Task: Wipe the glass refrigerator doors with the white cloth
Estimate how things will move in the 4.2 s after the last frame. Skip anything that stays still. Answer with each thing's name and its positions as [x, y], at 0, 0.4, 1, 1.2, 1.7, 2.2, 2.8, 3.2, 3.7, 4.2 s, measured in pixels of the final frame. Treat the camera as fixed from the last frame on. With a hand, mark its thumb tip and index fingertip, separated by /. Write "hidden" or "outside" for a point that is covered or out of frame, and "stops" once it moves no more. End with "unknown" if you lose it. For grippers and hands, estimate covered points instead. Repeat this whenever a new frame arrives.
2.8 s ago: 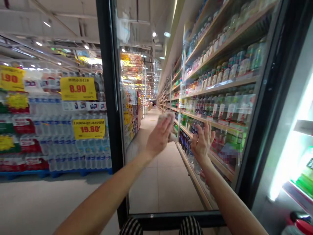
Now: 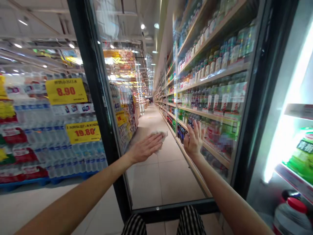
white cloth: [158, 138] [159, 126] [159, 103] [163, 96] [180, 107] [179, 116] [159, 98] [231, 89] [241, 101] [234, 123]
left hand: [152, 143]/[161, 138] [152, 132]/[162, 124] [155, 115]/[163, 104] [161, 110]/[169, 97] [171, 114]/[182, 107] [168, 112]/[181, 105] [159, 115]/[154, 90] [152, 111]/[145, 92] [163, 120]/[160, 103] [171, 133]/[172, 119]
right hand: [187, 135]/[187, 124] [187, 136]/[187, 125] [188, 135]/[189, 124] [190, 131]/[192, 119] [189, 131]/[190, 120] [190, 132]/[191, 121] [154, 108]/[156, 92] [214, 93]/[218, 83] [224, 108]/[229, 97] [218, 130]/[223, 121]

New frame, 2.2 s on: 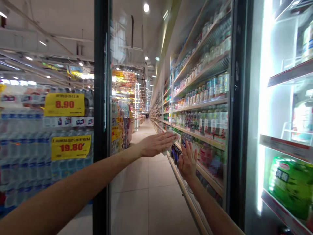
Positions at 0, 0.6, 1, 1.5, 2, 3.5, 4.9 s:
white cloth: [171, 140] [154, 123] [214, 120] [223, 130] [220, 149] [206, 174] [142, 193]
left hand: [161, 136]/[173, 130] [153, 137]/[150, 117] [147, 134]/[143, 117] [156, 143]/[155, 128] [164, 155]/[164, 143] [163, 180]/[165, 168] [122, 199]/[123, 184]
right hand: [181, 155]/[182, 145] [150, 131]/[152, 118] [201, 121]/[204, 113] [211, 134]/[214, 125] [207, 155]/[211, 146] [198, 184]/[199, 173] [148, 198]/[141, 194]

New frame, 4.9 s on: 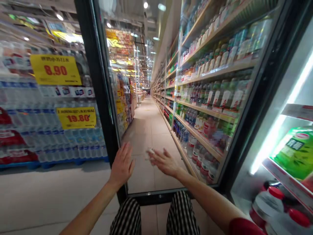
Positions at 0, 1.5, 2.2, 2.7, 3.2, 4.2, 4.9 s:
white cloth: [151, 155] [170, 80] [219, 90] [206, 87] [189, 96] [172, 131] [210, 136]
left hand: [134, 158]/[134, 147] [129, 125]/[124, 107] [144, 110]/[139, 94] [145, 111]/[140, 95] [146, 111]/[140, 95] [151, 134]/[149, 121] [151, 145]/[150, 133]
right hand: [157, 158]/[151, 155] [168, 96]/[166, 85] [210, 101]/[212, 91] [199, 103]/[198, 93] [191, 110]/[187, 101] [179, 140]/[174, 132] [198, 145]/[200, 136]

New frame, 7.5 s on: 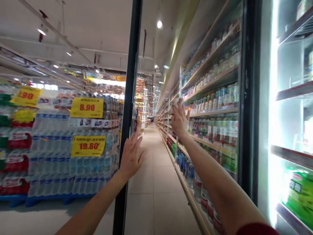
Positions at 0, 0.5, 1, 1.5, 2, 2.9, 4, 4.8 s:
white cloth: [176, 106] [223, 113] [231, 118] [221, 109] [192, 99] [155, 126] [235, 144] [182, 142]
left hand: [142, 151]/[142, 137] [153, 128]/[150, 115] [155, 128]/[150, 115] [154, 128]/[150, 116] [146, 132]/[146, 118] [140, 137]/[137, 123] [170, 160]/[174, 148] [189, 158]/[189, 146]
right hand: [171, 115]/[169, 107] [213, 117]/[214, 109] [223, 121]/[225, 114] [209, 113]/[210, 105] [184, 106]/[183, 98] [164, 135]/[157, 131] [223, 150]/[224, 141] [184, 160]/[185, 150]

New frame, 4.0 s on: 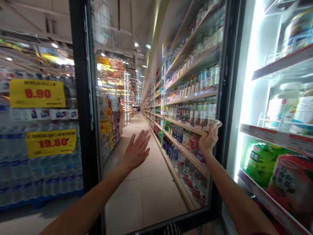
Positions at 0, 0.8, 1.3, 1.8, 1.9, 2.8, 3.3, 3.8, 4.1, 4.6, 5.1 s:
white cloth: [213, 127] [160, 129] [135, 113] [125, 113] [136, 128] [139, 133] [145, 160] [142, 175] [120, 122] [141, 138] [152, 142]
left hand: [148, 148]/[151, 136] [168, 145]/[168, 132] [143, 130]/[143, 117] [132, 129]/[129, 113] [135, 142]/[141, 130] [132, 144]/[138, 135] [134, 166]/[143, 160] [132, 174]/[142, 169] [122, 141]/[126, 130] [135, 155]/[142, 147] [144, 152]/[152, 144]
right hand: [202, 133]/[203, 124] [162, 147]/[164, 137] [174, 145]/[175, 135] [173, 146]/[173, 137] stops

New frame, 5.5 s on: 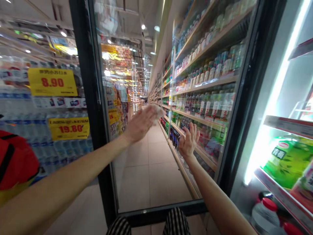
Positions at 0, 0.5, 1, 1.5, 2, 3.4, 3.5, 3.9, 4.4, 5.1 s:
white cloth: [156, 113] [160, 127] [164, 141] [166, 143] [152, 119] [208, 139] [207, 139] [211, 142] [217, 147] [183, 148]
left hand: [151, 128]/[158, 119] [154, 134]/[162, 127] [155, 143]/[163, 135] [156, 144]/[165, 138] [147, 136]/[145, 118] [143, 141]/[138, 128] stops
right hand: [183, 136]/[183, 128] [183, 136]/[183, 128] [183, 136]/[183, 128] [183, 136]/[183, 128] [144, 128]/[145, 117] [196, 145]/[198, 137] [197, 144]/[201, 136] [200, 146]/[203, 138] [204, 151]/[209, 143] [181, 156]/[179, 148]

